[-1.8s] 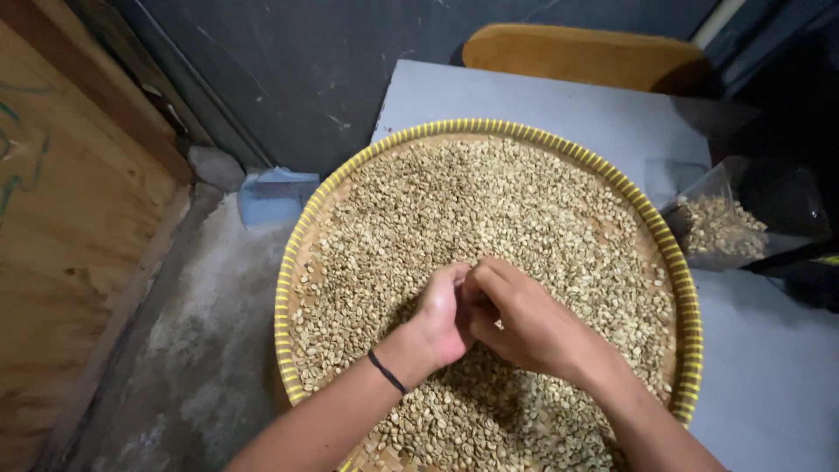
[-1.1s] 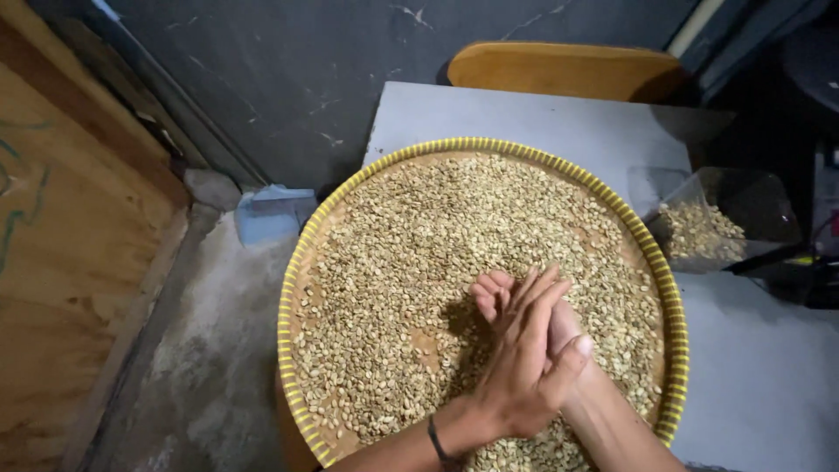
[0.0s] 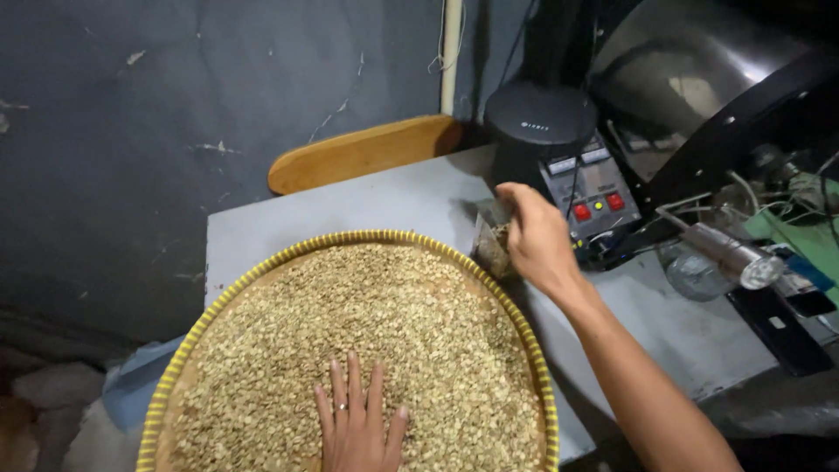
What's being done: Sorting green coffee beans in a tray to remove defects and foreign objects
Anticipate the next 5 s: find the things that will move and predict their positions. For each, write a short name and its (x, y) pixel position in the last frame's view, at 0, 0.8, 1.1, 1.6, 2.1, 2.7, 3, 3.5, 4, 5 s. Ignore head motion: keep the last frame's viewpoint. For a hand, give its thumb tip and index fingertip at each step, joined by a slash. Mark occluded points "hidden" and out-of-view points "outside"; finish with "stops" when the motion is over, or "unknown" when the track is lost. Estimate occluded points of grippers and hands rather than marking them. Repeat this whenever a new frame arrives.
pile of green coffee beans: (357, 387) (464, 337) (472, 325) (481, 327) stops
left hand: (403, 405)/(376, 359) (544, 376)/(500, 351) (545, 380)/(536, 329) (402, 313)/(419, 278) (379, 315)/(405, 293) (402, 325)/(369, 277) (421, 324)/(387, 276) (526, 309)/(484, 263) (417, 270)/(439, 246) (458, 326)/(486, 294)
right hand: (523, 222)/(499, 191) (508, 251)/(497, 239) (495, 278)/(483, 243) (497, 268)/(494, 235) (509, 291)/(498, 273) (524, 346)/(517, 303) (505, 375)/(519, 311) (564, 328)/(555, 300) (497, 368)/(487, 308) (498, 314)/(489, 261)

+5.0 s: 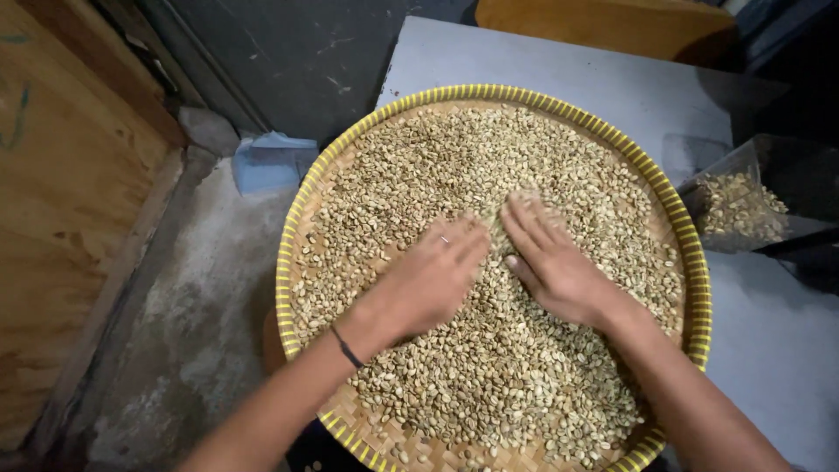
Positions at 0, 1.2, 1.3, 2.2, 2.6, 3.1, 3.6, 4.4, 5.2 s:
left hand: (465, 274)/(495, 240) (538, 324)/(544, 278) (506, 304)/(512, 261) (491, 268)/(505, 259) (491, 238)/(489, 246) (467, 218)/(481, 220) (495, 253)/(496, 254) (493, 274)/(499, 282) (484, 242)/(489, 249)
right hand: (507, 262)/(497, 207) (563, 242)/(548, 237) (561, 256)/(551, 240) (566, 240)/(556, 233) (531, 266)/(519, 258) (528, 261)/(528, 254) (547, 242)/(528, 242) (554, 245)/(547, 232) (528, 280)/(524, 280)

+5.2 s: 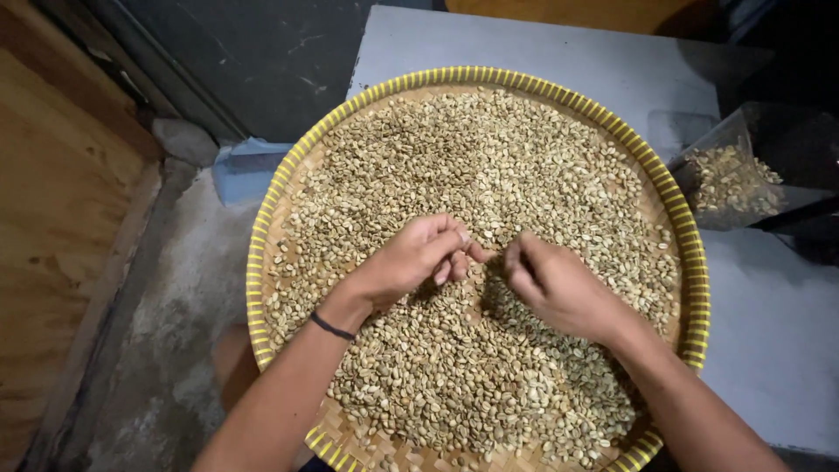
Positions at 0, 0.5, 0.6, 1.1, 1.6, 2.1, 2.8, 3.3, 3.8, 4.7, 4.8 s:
left hand: (463, 242)/(469, 249) (453, 247)/(455, 261) (453, 268)/(462, 272) (457, 272)/(456, 278) (444, 227)/(456, 242) (452, 260)/(469, 255) (463, 266)/(460, 265) (448, 222)/(459, 230) (463, 283)/(458, 288) (461, 237)/(466, 252) (459, 238)/(466, 251)
right hand: (515, 278)/(511, 279) (482, 296)/(478, 298) (485, 301)/(475, 298) (513, 266)/(513, 258) (485, 278)/(472, 273) (494, 263)/(501, 262) (518, 280)/(508, 281) (520, 260)/(514, 260) (502, 299)/(503, 308) (485, 327)/(479, 321) (483, 314)/(477, 310)

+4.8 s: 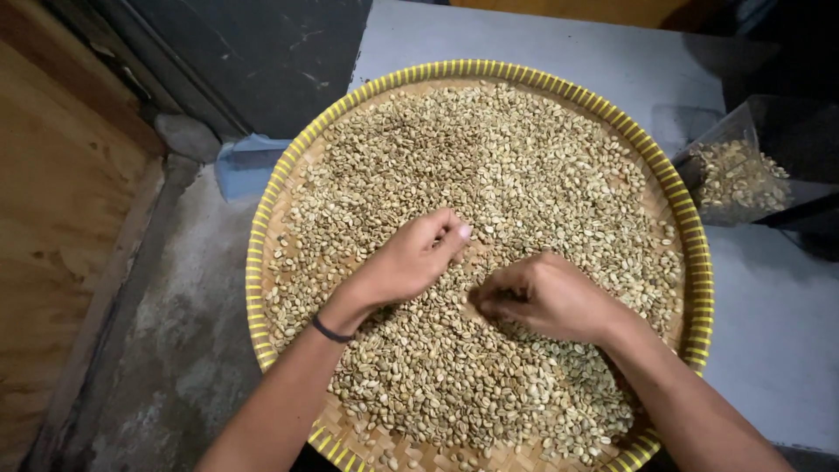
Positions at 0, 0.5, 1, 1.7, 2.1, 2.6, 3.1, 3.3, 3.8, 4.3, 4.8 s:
left hand: (458, 234)/(466, 247) (461, 292)/(472, 290) (448, 252)/(452, 272) (430, 280)/(441, 285) (436, 291)/(441, 289) (414, 200)/(424, 216) (426, 258)/(428, 267) (413, 220)/(422, 230) (402, 204)/(418, 212) (410, 231)/(408, 226) (413, 206)/(423, 223)
right hand: (483, 310)/(477, 306) (490, 292)/(486, 298) (508, 269)/(485, 280) (466, 291)/(461, 294) (496, 267)/(493, 274) (490, 264)/(499, 261) (471, 270)/(455, 276) (445, 280)/(436, 280) (446, 278)/(432, 277) (492, 242)/(505, 242) (501, 221)/(496, 228)

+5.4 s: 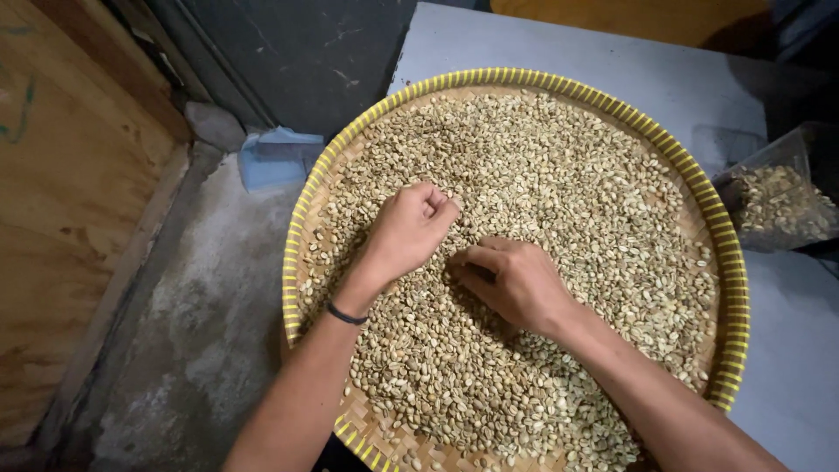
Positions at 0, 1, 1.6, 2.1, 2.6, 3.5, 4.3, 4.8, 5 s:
left hand: (453, 210)/(446, 226) (433, 190)/(436, 202) (450, 234)/(455, 240) (450, 198)/(461, 212) (474, 262)/(477, 266) (489, 273)/(496, 270) (486, 274)/(496, 272) (462, 208)/(472, 223) (466, 216)/(471, 237)
right hand: (467, 279)/(462, 271) (496, 275)/(487, 267) (515, 246)/(507, 240) (522, 245)/(517, 253) (552, 225)/(536, 226) (543, 235)/(545, 242) (546, 255)/(542, 260) (544, 246)/(521, 257) (522, 271)/(512, 264)

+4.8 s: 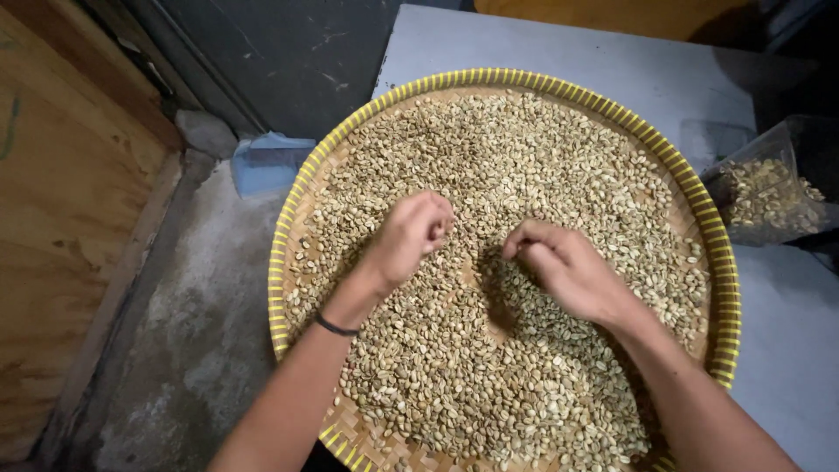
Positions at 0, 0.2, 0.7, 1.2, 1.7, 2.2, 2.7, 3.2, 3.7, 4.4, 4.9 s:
left hand: (443, 210)/(455, 225) (448, 218)/(454, 239) (455, 257)/(460, 252) (457, 272)/(456, 272) (447, 234)/(458, 212) (503, 276)/(503, 278) (437, 217)/(441, 205) (453, 233)/(446, 251) (439, 222)/(456, 205) (451, 227)/(461, 222) (448, 210)/(449, 218)
right hand: (527, 246)/(505, 258) (507, 272)/(497, 265) (530, 241)/(522, 236) (513, 265)/(495, 253) (501, 277)/(503, 269) (518, 236)/(524, 207) (535, 235)/(527, 252) (512, 238)/(492, 209) (522, 274)/(511, 273) (509, 244)/(502, 218) (497, 256)/(487, 257)

